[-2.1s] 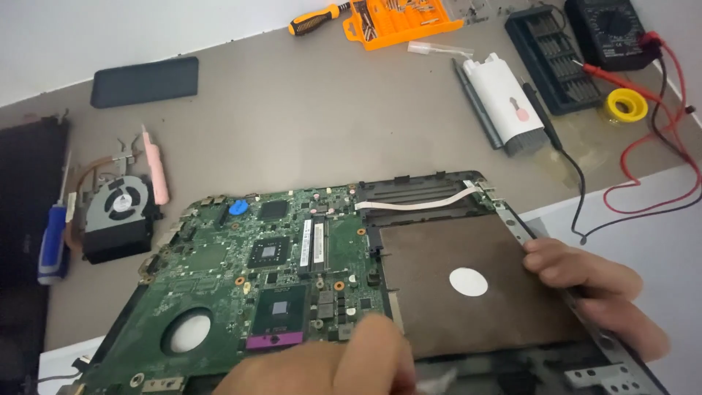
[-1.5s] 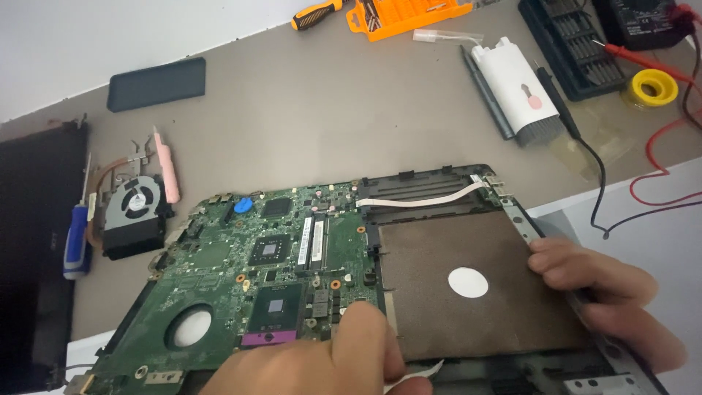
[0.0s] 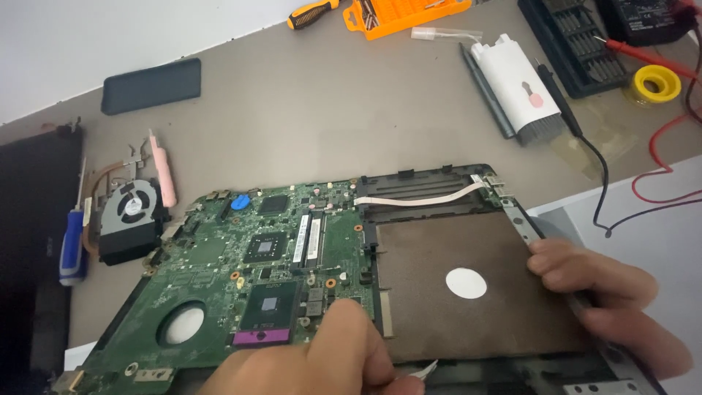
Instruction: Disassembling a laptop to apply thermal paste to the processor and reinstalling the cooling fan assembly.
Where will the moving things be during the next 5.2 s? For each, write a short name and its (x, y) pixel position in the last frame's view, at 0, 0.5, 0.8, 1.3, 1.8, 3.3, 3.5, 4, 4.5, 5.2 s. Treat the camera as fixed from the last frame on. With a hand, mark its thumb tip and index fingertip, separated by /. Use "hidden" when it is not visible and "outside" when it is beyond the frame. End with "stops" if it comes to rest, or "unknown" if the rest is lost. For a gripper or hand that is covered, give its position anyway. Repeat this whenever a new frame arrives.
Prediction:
brown laptop base with motherboard: (360, 291) (361, 288) (363, 290) (358, 285) (317, 279) (266, 44) (254, 48) (315, 168) (330, 189) (339, 182)
curved metal tweezers: (421, 371) (414, 373) (419, 374) outside outside hidden hidden hidden hidden hidden
left hand: (422, 354)/(360, 373) (430, 355)/(360, 373) (428, 356)/(360, 379) outside outside/(147, 352) (7, 65)/(6, 90) (46, 61)/(15, 93) (162, 137)/(130, 146) (200, 166)/(181, 176) (209, 169)/(182, 175)
right hand: (606, 334)/(592, 313) (613, 335)/(598, 313) (622, 324)/(588, 296) (606, 287)/(567, 259) unknown

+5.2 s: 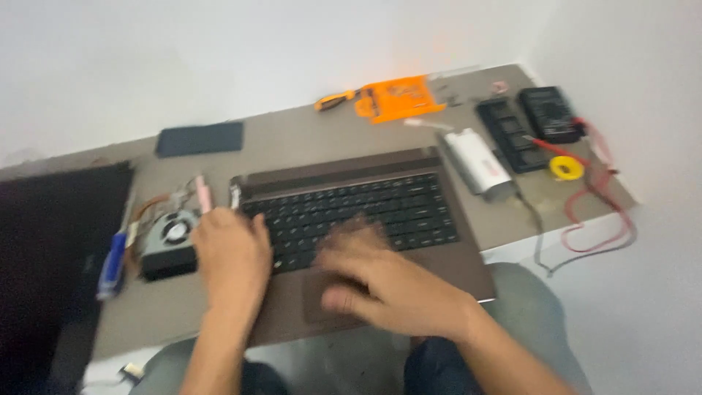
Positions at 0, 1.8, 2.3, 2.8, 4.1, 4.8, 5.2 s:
brown laptop base with motherboard: (356, 230) hidden (368, 246) (368, 246) (446, 121) (416, 258) (372, 291)
cooling fan and heatsink assembly: (168, 236) (168, 236) (168, 236) (168, 236) (178, 241) (162, 248) (118, 266)
black Acer laptop screen: (49, 280) (17, 298) (2, 304) (19, 299) (35, 291) stops
left hand: (258, 219)/(237, 222) outside outside outside (199, 261)/(142, 260) (173, 275)/(127, 266) (12, 291)/(56, 296)

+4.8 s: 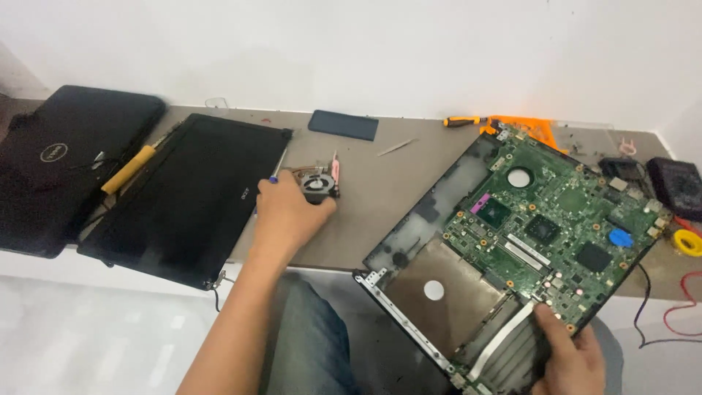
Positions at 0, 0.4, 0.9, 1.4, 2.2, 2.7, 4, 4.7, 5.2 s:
brown laptop base with motherboard: (516, 261) (473, 271) (458, 242) (465, 238) stops
cooling fan and heatsink assembly: (316, 184) (306, 180) (322, 190) (413, 226) (529, 171) (548, 183) (547, 198) (563, 173) (556, 182)
small pink brush: (336, 168) (336, 168) (336, 168) (336, 168) (425, 161) (508, 155) (474, 167) (469, 166) (485, 166)
left hand: (332, 202)/(296, 187) (266, 168)/(278, 183) (266, 196)/(306, 180) (356, 243)/(413, 234) (342, 160)/(330, 172) (504, 166)/(510, 152) (492, 165)/(492, 169) (488, 159)/(478, 171) (491, 167)/(484, 169)
right hand: (539, 302)/(541, 293) (513, 299)/(511, 301) (482, 290)/(475, 300) (490, 312)/(464, 294) (538, 175)/(537, 161) (535, 188)/(545, 183) (525, 209)/(570, 205) (545, 182)/(573, 189) (536, 193)/(584, 186)

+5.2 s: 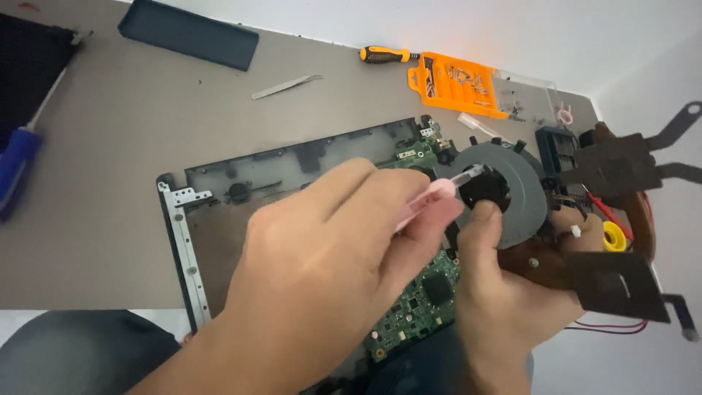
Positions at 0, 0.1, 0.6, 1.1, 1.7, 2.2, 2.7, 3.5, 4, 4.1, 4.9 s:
cooling fan and heatsink assembly: (526, 203) (524, 202) (506, 206) (496, 208) (506, 199) (490, 204) (488, 201) (488, 197) (483, 201) (485, 199) (497, 202)
small pink brush: (426, 200) (424, 202) (417, 197) (369, 206) (354, 211) (407, 208) (354, 214) (365, 205) (358, 223) (357, 218) (396, 220)
left hand: (437, 198)/(421, 198) (438, 201)/(416, 204) (425, 211)/(392, 236) (410, 188)/(359, 238) (405, 187)/(338, 238) (427, 228)/(399, 250) (408, 194)/(338, 238) (396, 200)/(351, 235) (405, 204)/(340, 249) (408, 203)/(342, 249) (415, 226)/(399, 219)
right hand: (490, 213)/(565, 211) (486, 215)/(568, 211) (470, 218)/(522, 230) (465, 216)/(521, 232) (476, 206)/(524, 209) (451, 211)/(512, 226) (464, 211)/(503, 220) (463, 206)/(501, 209) (458, 211)/(503, 222) (468, 209)/(508, 217) (474, 205)/(516, 205)

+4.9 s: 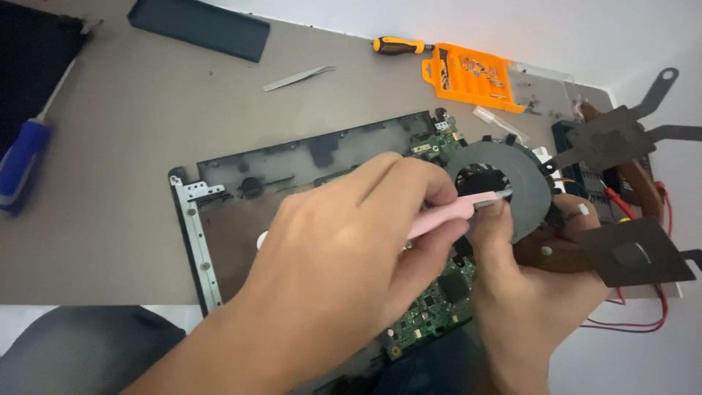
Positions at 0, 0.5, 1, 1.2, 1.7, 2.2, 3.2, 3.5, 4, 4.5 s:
cooling fan and heatsink assembly: (526, 197) (526, 201) (496, 212) (494, 215) (480, 212) (488, 199) (481, 200) (480, 202) (472, 205) (474, 203)
small pink brush: (441, 215) (431, 204) (442, 193) hidden hidden hidden hidden hidden hidden hidden
left hand: (451, 221)/(434, 214) (435, 209)/(447, 192) (413, 223)/(415, 202) (382, 229)/(404, 213) (390, 235)/(394, 225) (371, 215)/(373, 221) (355, 221)/(359, 227) (356, 224)/(352, 234) (375, 223)/(371, 239) (365, 224)/(365, 240)
right hand: (501, 201)/(547, 201) (499, 202)/(551, 198) (473, 216)/(503, 207) (462, 221)/(499, 211) (453, 219)/(490, 209) (469, 206)/(504, 192) (459, 207)/(500, 194) (455, 209)/(500, 201) (446, 208)/(509, 157) (450, 211)/(490, 195)

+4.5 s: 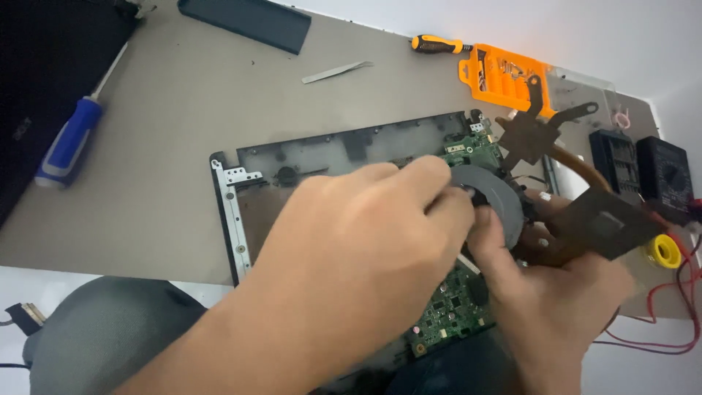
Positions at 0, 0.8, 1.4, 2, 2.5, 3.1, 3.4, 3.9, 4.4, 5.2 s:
cooling fan and heatsink assembly: (516, 206) (518, 204) (549, 207) (538, 211) (533, 211) (529, 210) (532, 208) (519, 213) (531, 211) (529, 203)
small pink brush: hidden hidden (471, 223) (444, 222) (415, 216) (431, 216) (410, 206) (453, 226) (421, 227) (460, 221)
left hand: (413, 217)/(415, 233) (428, 217)/(426, 233) (461, 225)/(420, 255) (458, 218)/(407, 247) (444, 220)/(384, 255) (428, 199)/(422, 245) (442, 209)/(419, 255) (455, 237)/(407, 277) (447, 215)/(377, 268) (464, 226)/(411, 258)
right hand: (491, 212)/(533, 199) (490, 210)/(530, 205) (540, 203)/(545, 208) (527, 209)/(564, 201) (527, 213)/(566, 204) (519, 212)/(552, 206) (523, 209)/(562, 200) (497, 215)/(551, 211) (515, 214)/(561, 201) (517, 208)/(563, 204)

